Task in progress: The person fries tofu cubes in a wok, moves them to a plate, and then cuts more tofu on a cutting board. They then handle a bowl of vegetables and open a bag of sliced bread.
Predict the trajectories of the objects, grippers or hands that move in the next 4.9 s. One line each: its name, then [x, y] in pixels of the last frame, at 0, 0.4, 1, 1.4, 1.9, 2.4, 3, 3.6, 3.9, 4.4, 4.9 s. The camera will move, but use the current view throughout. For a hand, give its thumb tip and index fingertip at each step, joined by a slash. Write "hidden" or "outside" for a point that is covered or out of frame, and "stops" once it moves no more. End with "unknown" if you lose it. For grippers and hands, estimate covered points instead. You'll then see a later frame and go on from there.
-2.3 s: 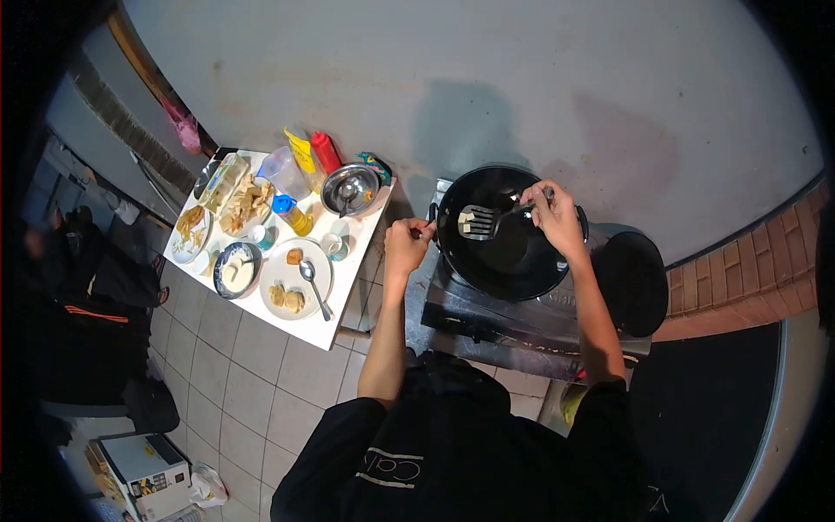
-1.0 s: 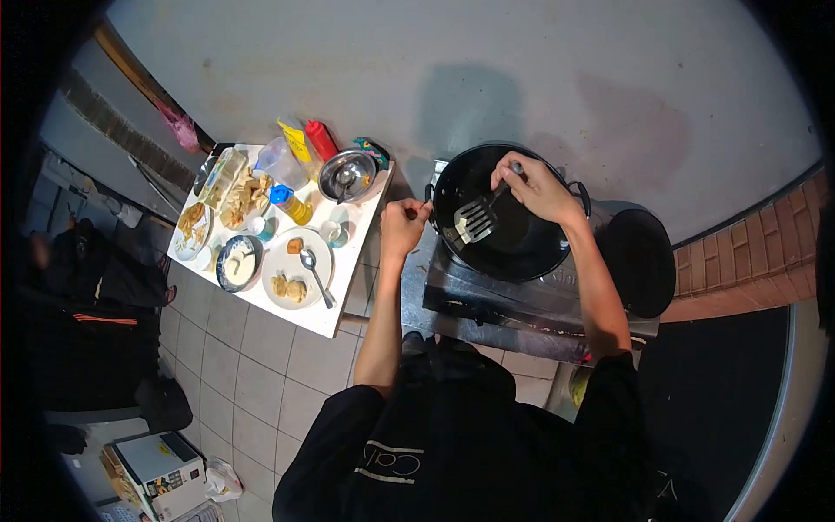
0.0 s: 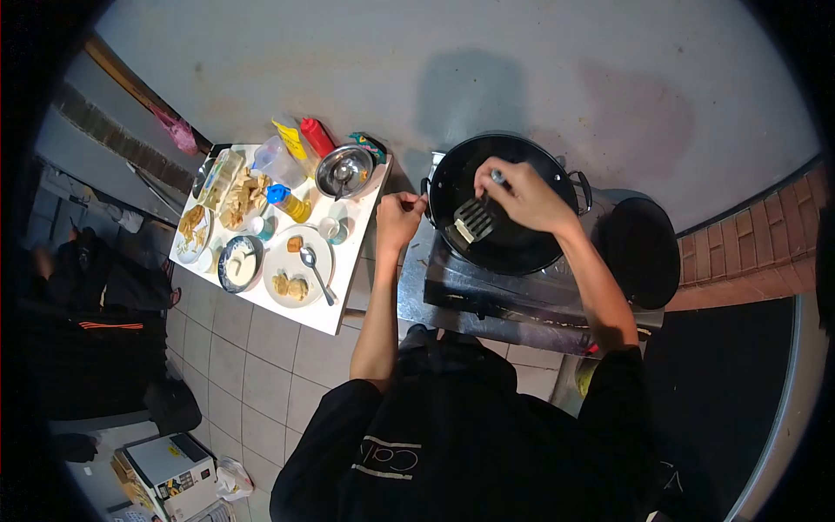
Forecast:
slotted metal spatula: [481, 206] [486, 204] [487, 204] [496, 206] [522, 208] [549, 200] [359, 174] [190, 215] [183, 227] [197, 202] [390, 171]
fried tofu piece: [463, 231] [465, 230] [470, 227] [468, 232] [476, 219] [491, 193] [297, 175] [167, 241] [166, 246] hidden hidden
left hand: [423, 193]/[418, 200] [424, 193]/[419, 200] [425, 192]/[417, 199] [424, 190]/[418, 199] [425, 190]/[420, 200] [412, 193]/[403, 190] [291, 225]/[286, 217] [223, 284]/[223, 280] [225, 293]/[225, 289] [217, 286]/[217, 282] [314, 222]/[324, 218]
right hand: [482, 180]/[482, 184] [496, 169]/[494, 176] [500, 171]/[498, 179] [523, 162]/[519, 172] [578, 167]/[570, 175] [625, 179]/[616, 186] [415, 125]/[406, 137] [173, 207]/[175, 207] [169, 232]/[169, 229] [190, 196]/[191, 197] [428, 223]/[417, 213]

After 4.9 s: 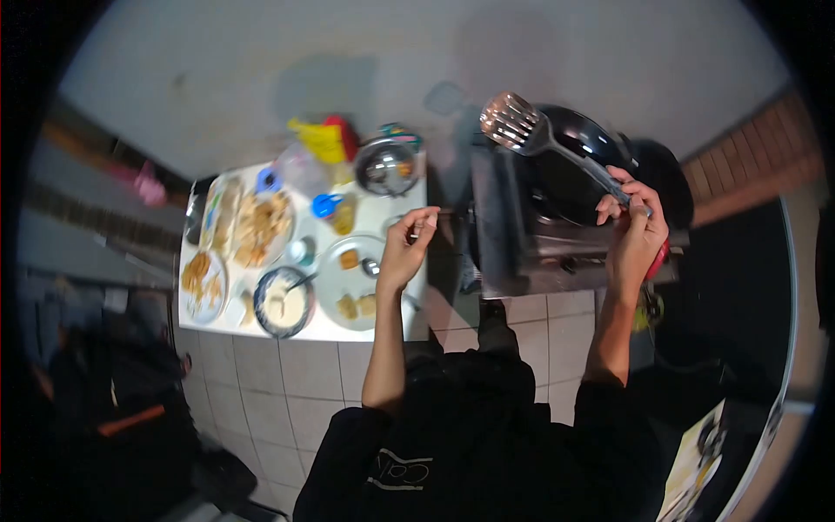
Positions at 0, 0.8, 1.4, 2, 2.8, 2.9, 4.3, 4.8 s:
slotted metal spatula: [558, 147] [597, 181] [586, 182] [586, 182] [586, 182] [586, 182] hidden hidden
left hand: [433, 217]/[436, 211] [520, 162]/[506, 161] [519, 160]/[509, 160] [527, 176]/[511, 170] [590, 290]/[588, 289] [611, 311]/[608, 309] [701, 434]/[699, 430] [708, 425]/[705, 420]
right hand: [635, 189]/[623, 181] [632, 183]/[629, 180] [589, 259]/[589, 260] [561, 262]/[562, 274] [595, 317]/[587, 321] [611, 341]/[606, 340] [677, 485]/[678, 479] [695, 460]/[691, 462]

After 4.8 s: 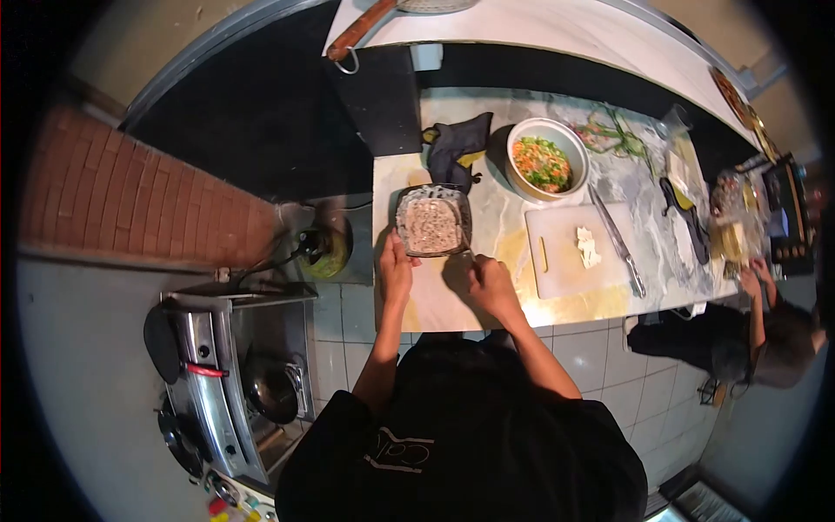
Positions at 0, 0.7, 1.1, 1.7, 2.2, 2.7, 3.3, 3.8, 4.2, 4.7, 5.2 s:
square glass bowl of meat mixture: [432, 222] [451, 214] [450, 215] [462, 213] [473, 214] [472, 221] [473, 226] [475, 218] [476, 211] stops
metal mixing spoon: [467, 251] [479, 212] [480, 200] [495, 187] [496, 212] [497, 215] [503, 230] [505, 210] [520, 217] [523, 194] [523, 194]
left hand: [394, 232]/[398, 224] [415, 233]/[417, 223] [414, 230]/[415, 221] [421, 210]/[428, 212] [435, 197]/[438, 198] [442, 189]/[445, 190] [444, 231]/[443, 227] [439, 209]/[439, 203] [441, 200]/[444, 194] [530, 239]/[531, 237] [584, 251]/[585, 233]
right hand: [469, 264]/[477, 265] [501, 222]/[491, 212] [513, 205]/[500, 194] [524, 196]/[517, 189] [527, 215]/[519, 210] [525, 218]/[517, 212] [530, 238]/[521, 232] [532, 217]/[525, 211] [554, 237]/[556, 226] [631, 270]/[637, 260] [629, 271]/[633, 261]

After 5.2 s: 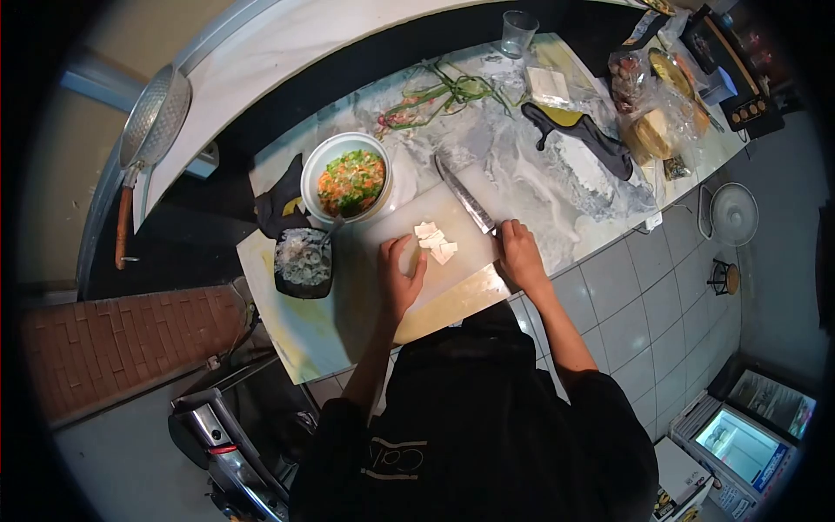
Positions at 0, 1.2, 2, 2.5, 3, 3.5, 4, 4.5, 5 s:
large kitchen knife: [470, 204] [535, 167] [533, 164] [533, 168] [534, 168] [536, 165] stops
pile of white tofu pieces: [436, 243] [493, 188] [490, 190] [490, 195] [491, 190] [494, 189] [494, 187] [494, 183] [498, 178]
left hand: [424, 252]/[412, 235] [513, 198]/[496, 156] [508, 194]/[501, 171] [506, 189]/[501, 172] [498, 196]/[492, 168] [503, 205]/[494, 169] [501, 199]/[488, 172] [509, 190]/[500, 169] [507, 186]/[504, 168]
right hand: [504, 240]/[505, 228] [555, 199]/[563, 194] [553, 198]/[561, 192] [553, 201]/[561, 191] [552, 202]/[558, 191] [552, 202]/[560, 191] [553, 201]/[560, 190] [554, 199]/[561, 191] [553, 194]/[562, 186]

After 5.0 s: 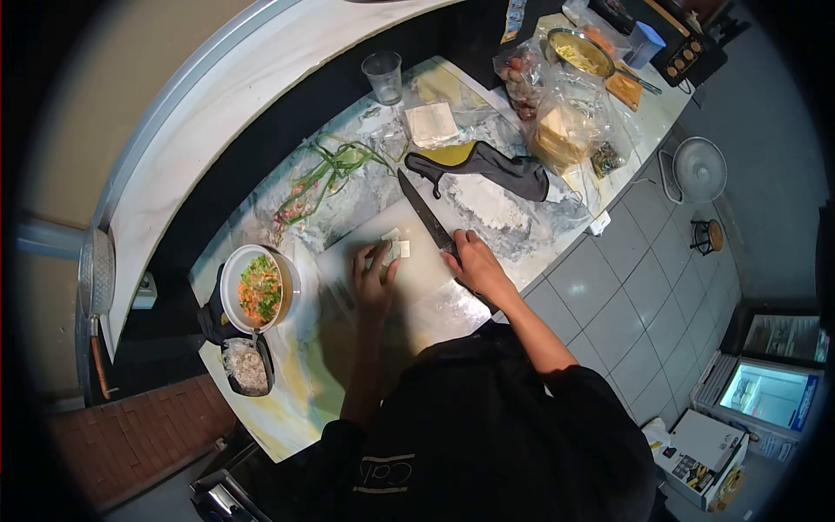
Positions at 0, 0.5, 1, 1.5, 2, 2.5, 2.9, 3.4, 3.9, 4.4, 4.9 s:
large kitchen knife: [431, 221] [577, 137] stops
bag of sliced bread: [565, 130] [565, 130] [565, 130] [561, 121] [592, 116] [559, 118] [532, 135] [537, 151] [526, 160] [535, 154] [549, 139]
left hand: [396, 259]/[387, 241] [396, 260]/[387, 242] [407, 256]/[390, 234] [583, 160]/[541, 99] [604, 123]/[591, 95] [578, 60]/[582, 72] [566, 49]/[568, 61] [584, 134]/[542, 77] [542, 154]/[529, 116] [541, 127]/[545, 120] [552, 105]/[550, 100]
right hand: [450, 251]/[459, 238] [481, 251]/[490, 247] [558, 244]/[566, 242] [604, 116]/[610, 123] [600, 104]/[599, 107] [630, 112]/[621, 125] [576, 138]/[548, 147] [579, 152]/[574, 111] [559, 122]/[563, 115] [570, 123]/[567, 113] [593, 101]/[591, 94]

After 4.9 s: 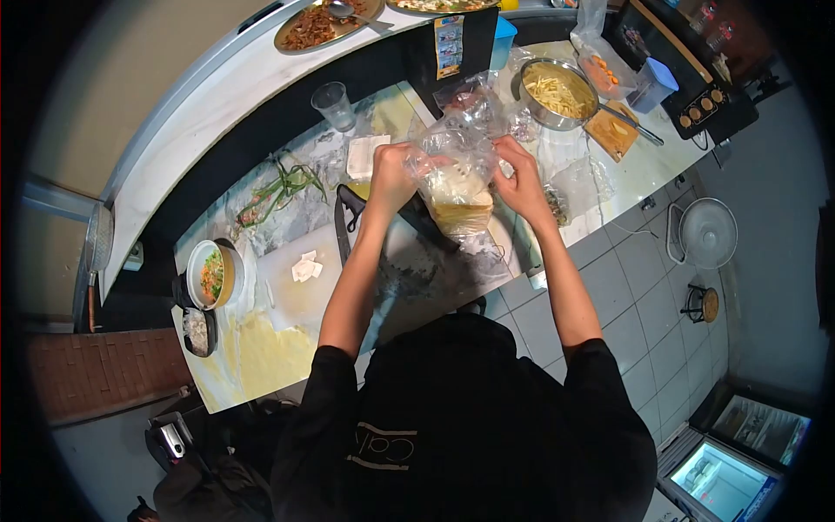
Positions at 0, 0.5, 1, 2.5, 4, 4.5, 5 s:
bag of sliced bread: [459, 191] [467, 177] [473, 176] [456, 188] [465, 174] [453, 170] [478, 169]
left hand: [438, 160]/[439, 155] [440, 154]/[430, 154] [455, 125]/[458, 115] [492, 75]/[463, 131] [451, 45]/[435, 102] [432, 46]/[428, 97] [435, 70]/[431, 119]
right hand: [501, 155]/[499, 146] [509, 154]/[507, 150] [480, 167]/[489, 123] [502, 163]/[472, 159] [524, 172]/[479, 160] [533, 193]/[497, 196] [547, 181]/[492, 169]

